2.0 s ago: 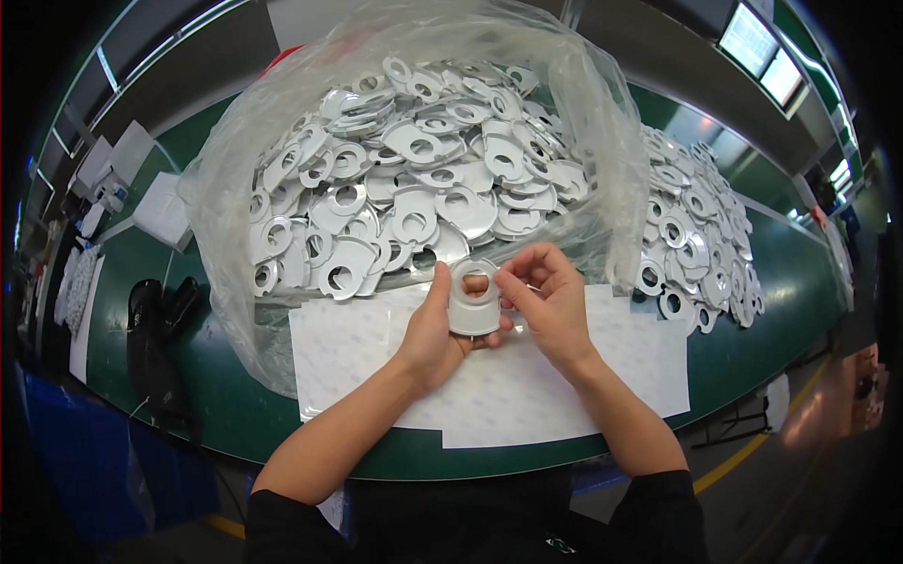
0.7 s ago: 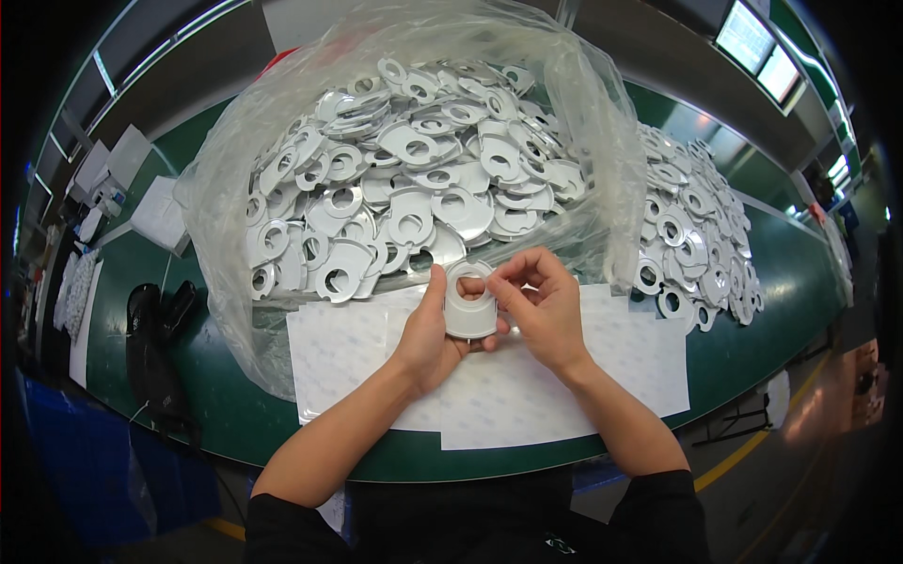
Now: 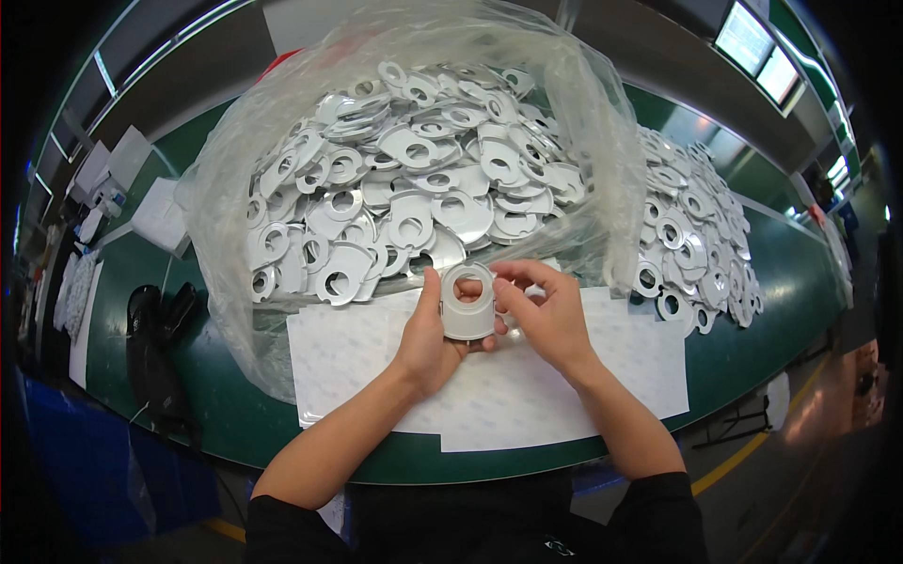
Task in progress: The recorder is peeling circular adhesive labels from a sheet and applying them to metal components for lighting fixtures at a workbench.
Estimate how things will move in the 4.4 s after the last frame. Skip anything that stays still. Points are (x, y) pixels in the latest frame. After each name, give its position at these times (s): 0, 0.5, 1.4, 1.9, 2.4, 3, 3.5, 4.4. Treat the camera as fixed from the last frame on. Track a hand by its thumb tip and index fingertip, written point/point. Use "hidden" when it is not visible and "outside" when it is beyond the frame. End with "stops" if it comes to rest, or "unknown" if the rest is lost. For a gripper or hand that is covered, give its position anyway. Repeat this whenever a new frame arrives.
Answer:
clear ring-shaped adhesive label: (468, 286) (481, 292) (483, 299) (480, 293) (478, 295) (476, 293) (467, 289) hidden
left hand: (426, 267)/(490, 287) (440, 270)/(506, 305) (439, 266)/(497, 310) (436, 266)/(499, 301) (437, 270)/(502, 301) (433, 272)/(498, 298) (427, 266)/(488, 292) (389, 242)/(421, 242)
right hand: (501, 287)/(499, 278) (500, 282)/(506, 296) (505, 300)/(520, 303) (510, 294)/(507, 294) (505, 302)/(503, 295) (488, 308)/(494, 291) (491, 282)/(492, 288) (690, 320)/(714, 296)

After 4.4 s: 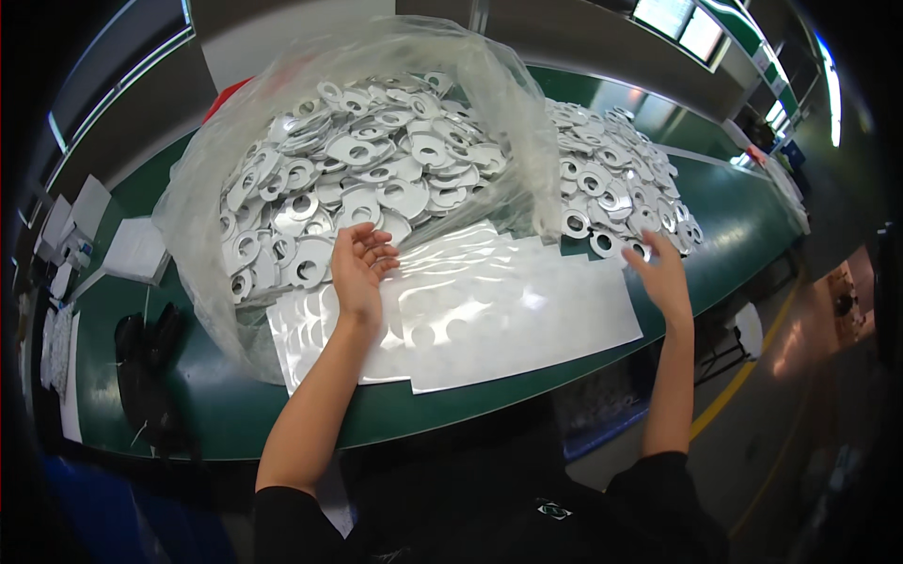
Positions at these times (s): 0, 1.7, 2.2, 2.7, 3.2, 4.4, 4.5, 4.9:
glossy white label backing sheet: (519, 319) (413, 223) (247, 540) (304, 501) (304, 501) hidden hidden hidden
stack of white label sheets: (395, 310) (395, 310) (417, 300) (412, 309) (390, 310) stops
white metal plate with round hole: hidden hidden hidden hidden hidden (407, 245) (434, 241) (432, 250)
left hand: (344, 230)/(371, 228) (310, 266)/(297, 252) (264, 561)/(256, 557) (217, 535)/(197, 535) (172, 417)/(144, 391) (386, 207)/(393, 237) (403, 201)/(424, 236) (398, 230)/(437, 236)
right hand: (624, 253)/(644, 229) (763, 290)/(769, 266) (616, 284)/(618, 264) (567, 307)/(588, 271) (503, 291)/(514, 250) (478, 264)/(477, 250) stops

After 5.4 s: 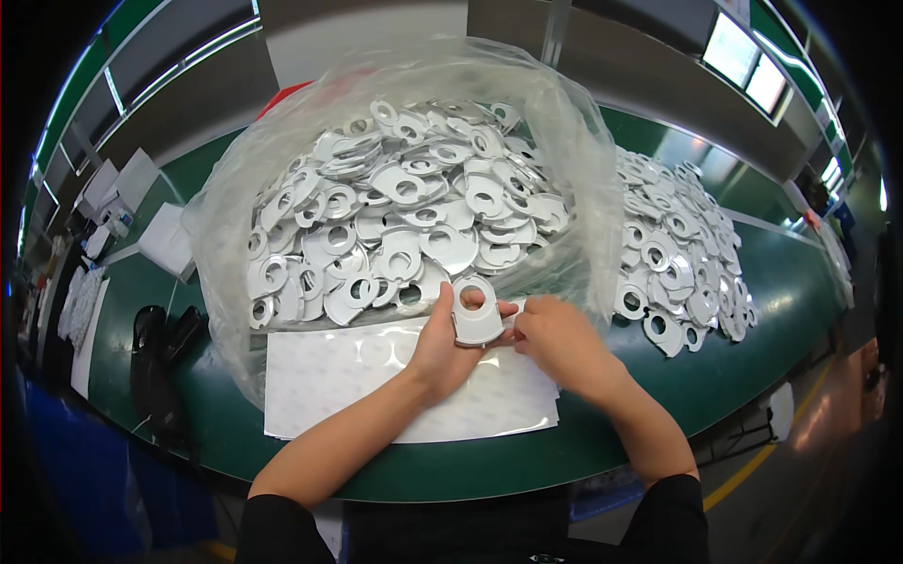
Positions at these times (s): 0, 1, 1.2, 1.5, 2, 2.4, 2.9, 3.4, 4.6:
white metal plate with round hole: (477, 312) (481, 322) (491, 331) (482, 320) (482, 318) (480, 318) (481, 318) (480, 319) (493, 336)
clear ring-shaped adhesive label: hidden (503, 277) (506, 277) (492, 291) (482, 301) (480, 302) (480, 303) (477, 303) (493, 322)
left hand: (442, 285)/(482, 300) (454, 284)/(494, 307) (479, 293)/(500, 311) (453, 283)/(501, 302) (446, 281)/(503, 304) (445, 282)/(502, 304) (445, 282)/(499, 307) (479, 305)/(498, 310) (459, 288)/(508, 299)
right hand: (520, 350)/(523, 336) (525, 275)/(518, 281) (530, 272)/(522, 277) (518, 284)/(512, 286) (499, 303)/(498, 311) (499, 304)/(500, 309) (498, 306)/(500, 313) (497, 306)/(499, 311) (499, 305)/(523, 325)

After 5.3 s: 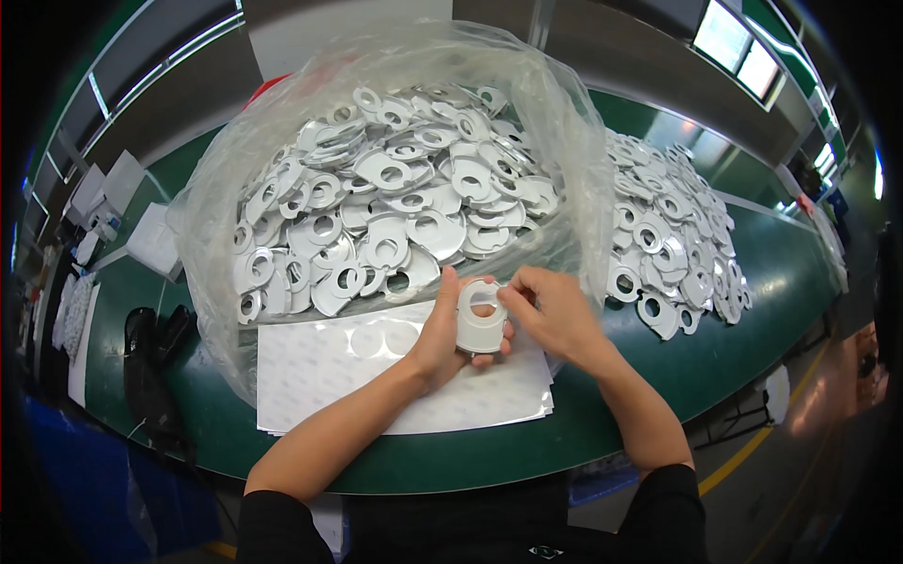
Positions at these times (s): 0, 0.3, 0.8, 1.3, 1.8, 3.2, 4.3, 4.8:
white metal plate with round hole: (481, 317) (530, 247) hidden hidden hidden hidden hidden hidden
clear ring-shaped adhesive label: (483, 303) (541, 227) hidden hidden hidden hidden hidden hidden
white metal plate with round hole: (387, 244) (387, 244) (383, 242) (385, 240) (478, 295) (475, 302) stops
left hand: (441, 264)/(500, 287) (474, 264)/(492, 268) (399, 272)/(389, 267) (400, 255)/(386, 250) (441, 259)/(488, 281) (441, 266)/(493, 290) (446, 266)/(497, 290) (470, 287)/(489, 290)
right hand: (502, 301)/(517, 301) (573, 229)/(563, 237) (527, 353)/(524, 333) (524, 361)/(520, 335) (528, 367)/(530, 354) (495, 284)/(493, 290) (488, 289)/(494, 290) (495, 288)/(494, 279)

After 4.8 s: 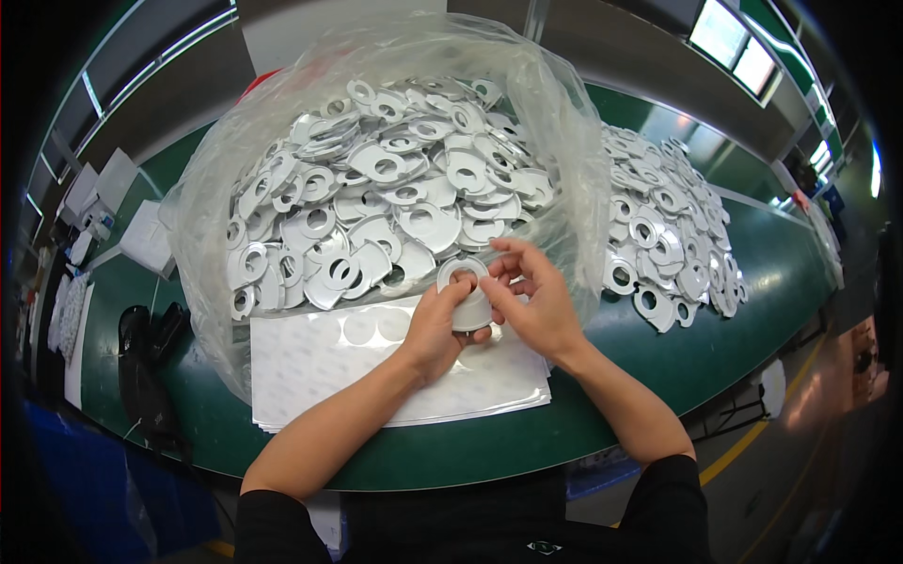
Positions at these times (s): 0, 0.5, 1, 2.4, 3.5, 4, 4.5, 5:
white metal plate with round hole: (467, 295) (481, 303) (484, 308) hidden hidden hidden hidden hidden
clear ring-shaped adhesive label: (463, 278) (480, 288) (487, 293) hidden hidden hidden hidden hidden
white metal plate with round hole: hidden hidden hidden (339, 273) (464, 289) (468, 287) (474, 295) (473, 295)
clear ring-shaped adhesive label: hidden hidden hidden hidden hidden (509, 351) (489, 281) (474, 277)
left hand: (466, 279)/(484, 283) (480, 281)/(501, 293) (437, 263)/(499, 300) (362, 285)/(352, 279) (428, 255)/(481, 265) (432, 254)/(487, 266) (436, 255)/(493, 283) (437, 253)/(495, 287)
right hand: (491, 281)/(489, 271) (499, 278)/(500, 284) (477, 304)/(520, 291) (525, 354)/(519, 334) (517, 391)/(513, 375) (532, 391)/(535, 381) (512, 292)/(512, 294) (489, 281)/(492, 286)

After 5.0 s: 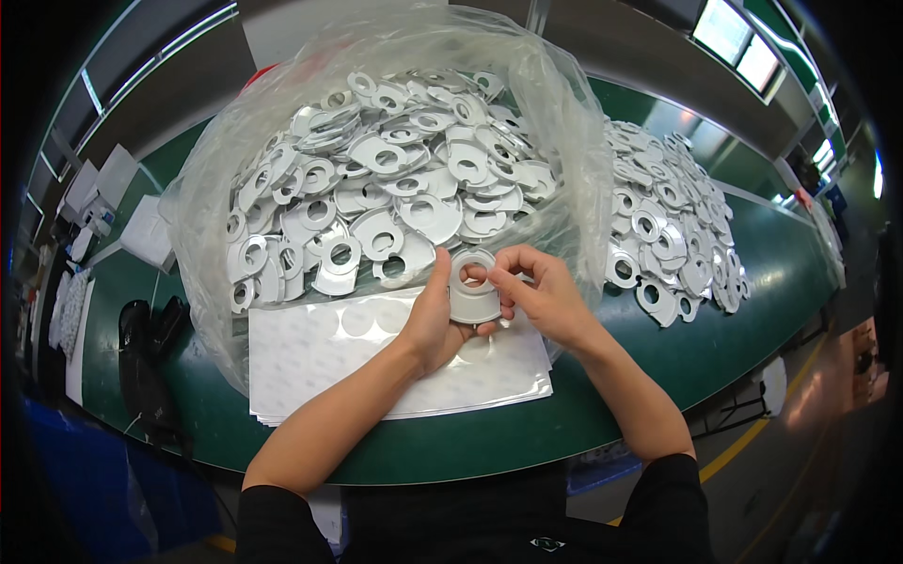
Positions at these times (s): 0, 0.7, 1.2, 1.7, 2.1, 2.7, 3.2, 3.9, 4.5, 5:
white metal plate with round hole: (474, 288) (474, 288) (474, 288) (473, 288) (474, 290) (487, 301) (489, 304) (540, 246) hidden hidden
clear ring-shaped adhesive label: (476, 269) (473, 271) (473, 271) (469, 271) (468, 273) (486, 286) (493, 288) (552, 227) hidden hidden
white metal plate with round hole: (377, 234) (377, 234) (377, 234) (377, 234) (377, 234) (377, 234) (377, 234) (377, 234) (381, 230) (466, 266)
right hand: (491, 273)/(494, 278) (489, 275)/(492, 279) (490, 276)/(493, 278) (489, 278)/(493, 283) (495, 275)/(500, 271) (507, 272)/(507, 276) (491, 293)/(529, 284) (574, 213)/(558, 227) (495, 323)/(495, 304) (491, 364)/(489, 342)

